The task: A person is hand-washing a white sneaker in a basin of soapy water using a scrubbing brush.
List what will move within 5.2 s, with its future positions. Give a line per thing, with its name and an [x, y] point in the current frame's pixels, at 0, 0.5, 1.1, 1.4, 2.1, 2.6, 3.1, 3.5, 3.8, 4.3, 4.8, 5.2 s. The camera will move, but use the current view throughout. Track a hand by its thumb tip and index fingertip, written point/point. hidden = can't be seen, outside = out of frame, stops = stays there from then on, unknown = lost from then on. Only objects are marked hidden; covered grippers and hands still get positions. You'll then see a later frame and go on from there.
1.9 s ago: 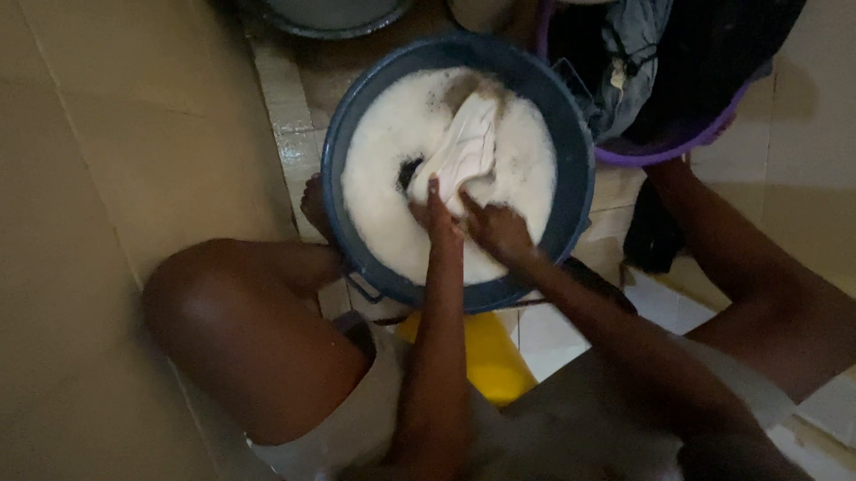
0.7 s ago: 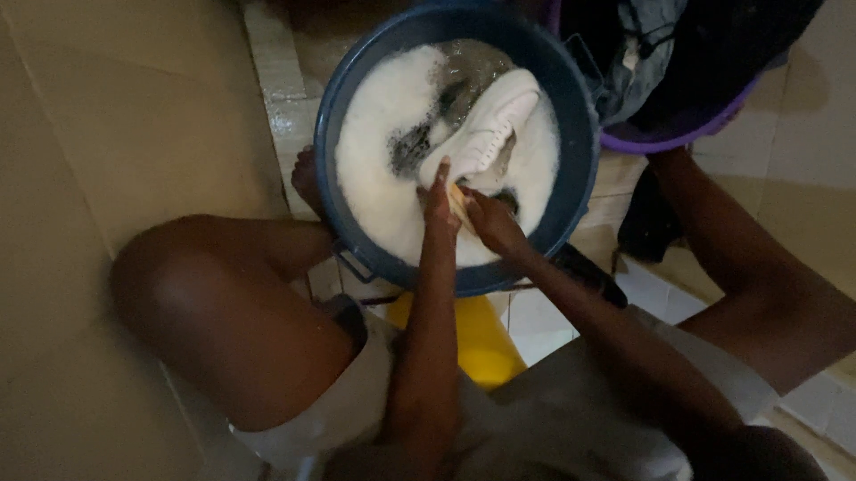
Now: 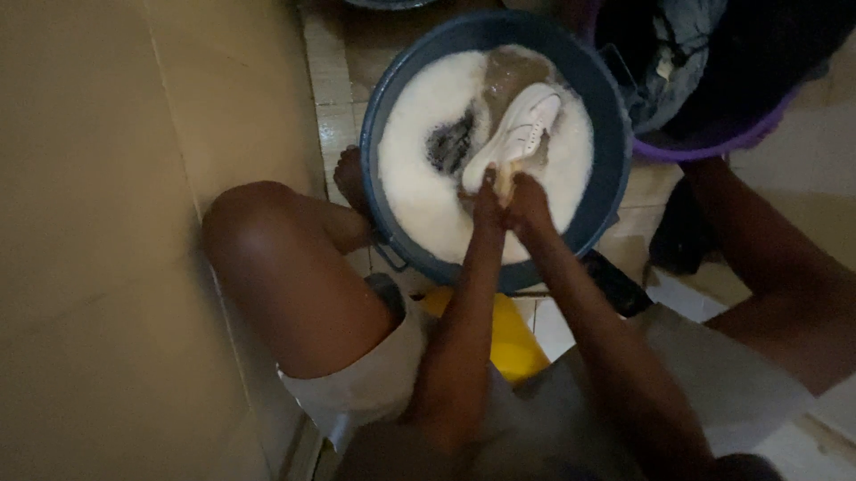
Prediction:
white sneaker: [512, 140] [511, 139] [510, 128] [522, 122] [523, 137] [518, 168] [517, 189] [499, 157] [504, 152] [492, 144] [473, 145] [479, 135]
orange scrubbing brush: [504, 184] [534, 172] [555, 164] [525, 156] [606, 68] [583, 149] [571, 137] [545, 187] [494, 202] [491, 187] [489, 185] [506, 200]
left hand: [483, 166]/[467, 187] [469, 164]/[469, 175] [482, 142]/[473, 151] [506, 140]/[510, 147] [487, 132]/[490, 135] [486, 146]/[482, 142] [505, 146]/[513, 149] [474, 140]/[497, 140] [486, 139]/[490, 129] [494, 123]/[465, 135] [462, 128]/[442, 140] [468, 119]/[443, 117]
right hand: [496, 195]/[509, 187] [541, 167]/[534, 170] [545, 165]/[544, 178] [509, 157]/[538, 145] [583, 87]/[611, 60] [561, 159]/[564, 145] [536, 143]/[545, 146] [538, 215]/[568, 173] [492, 212]/[499, 180] [497, 197]/[498, 178] [496, 208]/[498, 184] [511, 193]/[514, 178]

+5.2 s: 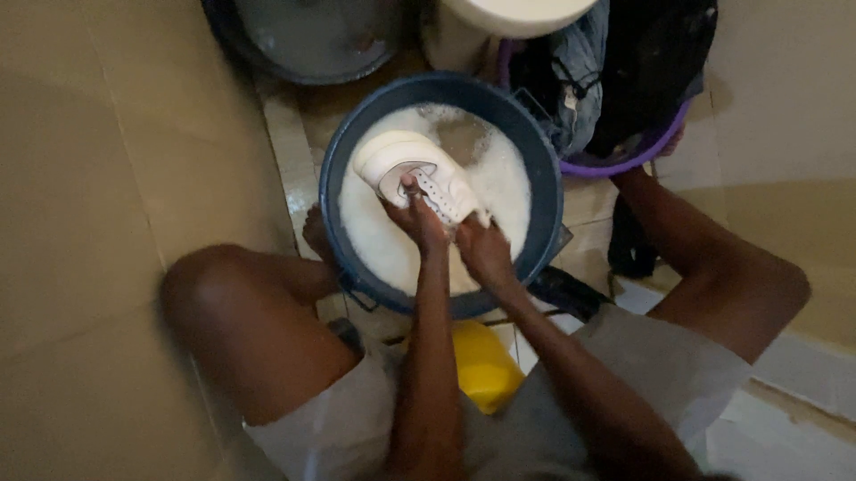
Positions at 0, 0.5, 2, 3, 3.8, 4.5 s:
white sneaker: [420, 179] [407, 171] [481, 192] [480, 174] [424, 171] [430, 160]
orange scrubbing brush: [459, 232] [449, 230] [450, 232] [480, 239] [429, 227] [429, 189]
left hand: [407, 167]/[388, 169] [403, 164]/[366, 168] [445, 201]/[435, 209] [459, 189]/[417, 201] [405, 196]/[395, 207] [435, 210]/[428, 203]
right hand: [461, 226]/[463, 213] [448, 243]/[452, 223] [441, 247]/[449, 228] [490, 255]/[477, 227] [454, 257]/[435, 222] [434, 217]/[427, 181]

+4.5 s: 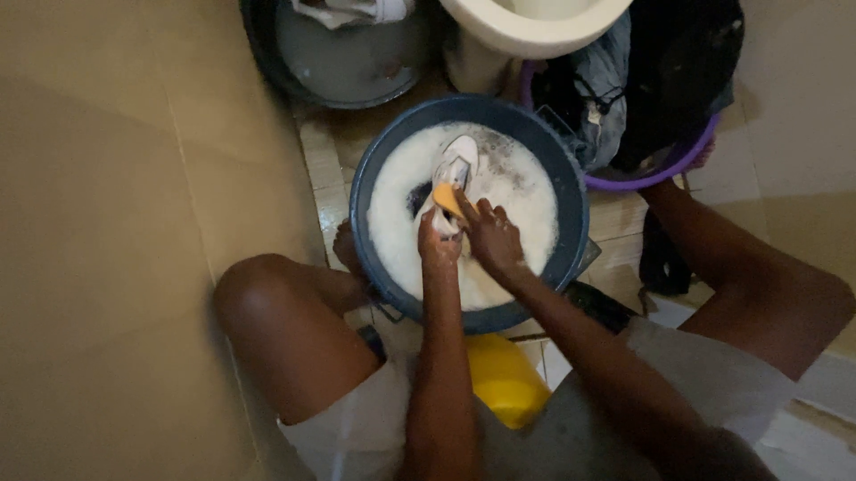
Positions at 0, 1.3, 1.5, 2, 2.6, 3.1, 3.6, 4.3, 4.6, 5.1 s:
white sneaker: [452, 178] [443, 172] [443, 177] [434, 179] [441, 186] [448, 182] [479, 186] [493, 180] [494, 179] [516, 177]
orange scrubbing brush: [451, 204] [475, 176] [474, 180] [440, 225] hidden hidden hidden [461, 237] [461, 245] [469, 245]
left hand: [458, 225]/[451, 218] [420, 191]/[405, 212] [416, 188]/[401, 210] [407, 191]/[396, 227] [406, 194]/[394, 229] [412, 203]/[403, 234] [447, 189]/[441, 207] [450, 197]/[456, 203] [451, 196]/[462, 199] [466, 195]/[475, 193]
right hand: [456, 231]/[449, 197] [481, 193]/[479, 185] [482, 206]/[489, 194] [454, 234]/[449, 223] [446, 214]/[452, 215] [445, 229]/[450, 220] [446, 230]/[449, 228] [466, 240]/[464, 231] [465, 247]/[465, 252] [469, 257]/[470, 237]

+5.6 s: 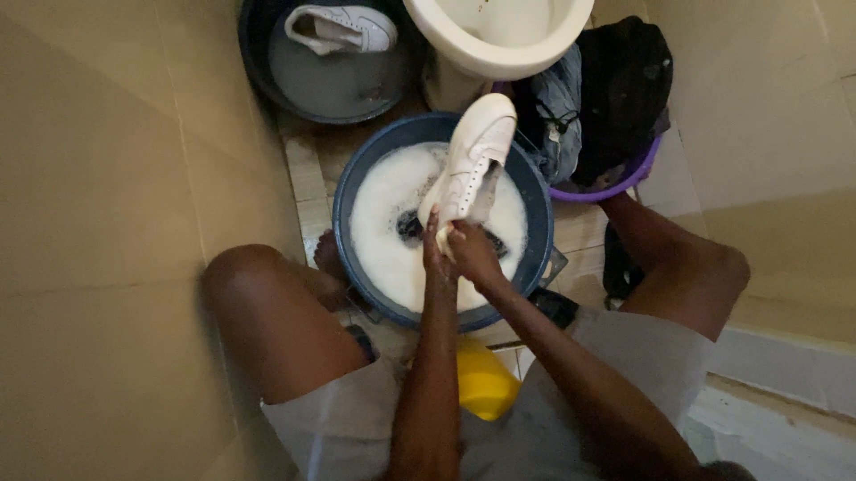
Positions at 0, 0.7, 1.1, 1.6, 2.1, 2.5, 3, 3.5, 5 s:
white sneaker: [469, 167] [472, 163] [446, 156] [452, 153] [448, 163] [474, 159] [500, 162] [497, 181] [427, 199]
orange scrubbing brush: [452, 234] [480, 218] [460, 208] [462, 198] [546, 140] [563, 117] [604, 46] [600, 116] [471, 199]
left hand: [438, 200]/[448, 202] [447, 177]/[421, 192] [431, 176]/[407, 189] [430, 182]/[410, 205] [402, 190]/[417, 194] [410, 184]/[434, 180] [457, 208]/[454, 180] [455, 215]/[456, 207] [437, 199]/[438, 192]
right hand: [449, 236]/[451, 226] [463, 238]/[466, 209] [473, 227]/[469, 200] [459, 201]/[475, 187] [513, 166]/[535, 151] [523, 159]/[536, 135] [553, 114]/[565, 87] [557, 136]/[581, 139] [468, 223]/[478, 189]

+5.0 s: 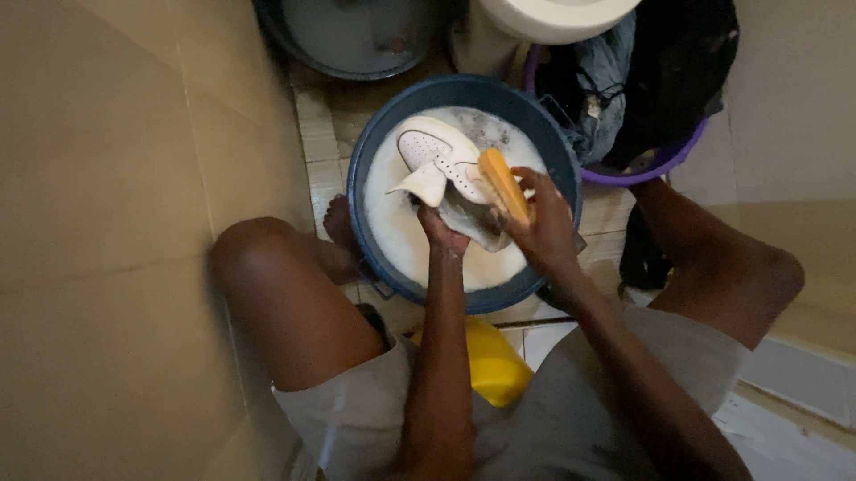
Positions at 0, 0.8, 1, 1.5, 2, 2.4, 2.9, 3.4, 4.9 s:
white sneaker: [449, 176] [450, 180] [460, 187] [454, 189] [453, 197] [455, 198] [470, 180] [469, 182] [441, 180]
orange scrubbing brush: [504, 187] [454, 231] [455, 231] [456, 231] [460, 242] [461, 243] hidden hidden [455, 231]
left hand: [461, 178]/[461, 170] [442, 187]/[443, 182] [447, 192]/[459, 191] [451, 188]/[457, 189] [448, 187]/[456, 183] [445, 192]/[453, 185] [464, 198]/[471, 189] [459, 199]/[467, 189] [443, 180]/[451, 172]
right hand: [499, 213]/[513, 176] [456, 245]/[456, 219] [461, 230]/[460, 217] [454, 238]/[452, 216] [464, 257]/[460, 234] [472, 260]/[465, 237] [460, 233]/[464, 204] [461, 247]/[459, 218] [470, 254]/[460, 226]

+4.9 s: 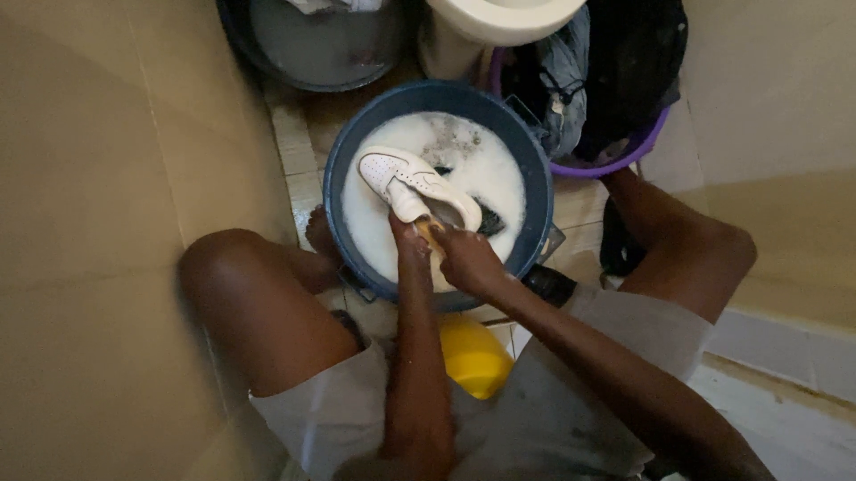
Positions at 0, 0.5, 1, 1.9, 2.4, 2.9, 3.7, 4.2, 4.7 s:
white sneaker: [416, 187] [433, 184] [404, 185] [445, 162] [452, 183] [459, 194] [471, 214] [472, 234] [476, 241]
orange scrubbing brush: [431, 235] [442, 235] [453, 234] [460, 255] [479, 201] [488, 144] [499, 127] [470, 153] [468, 153]
left hand: [418, 187]/[426, 179] [432, 175]/[439, 172] [408, 182]/[403, 184] [437, 168]/[412, 157] [459, 179]/[445, 174] [464, 191]/[441, 182] [461, 160]/[456, 167] [458, 174]/[434, 164] [473, 181]/[442, 170]
right hand: [447, 257]/[436, 230] [435, 235]/[431, 209] [457, 258]/[443, 228] [458, 267]/[460, 248] [475, 213]/[489, 195] [494, 161]/[501, 136] [477, 150]/[492, 142] [471, 186]/[474, 150] [471, 176]/[472, 154]

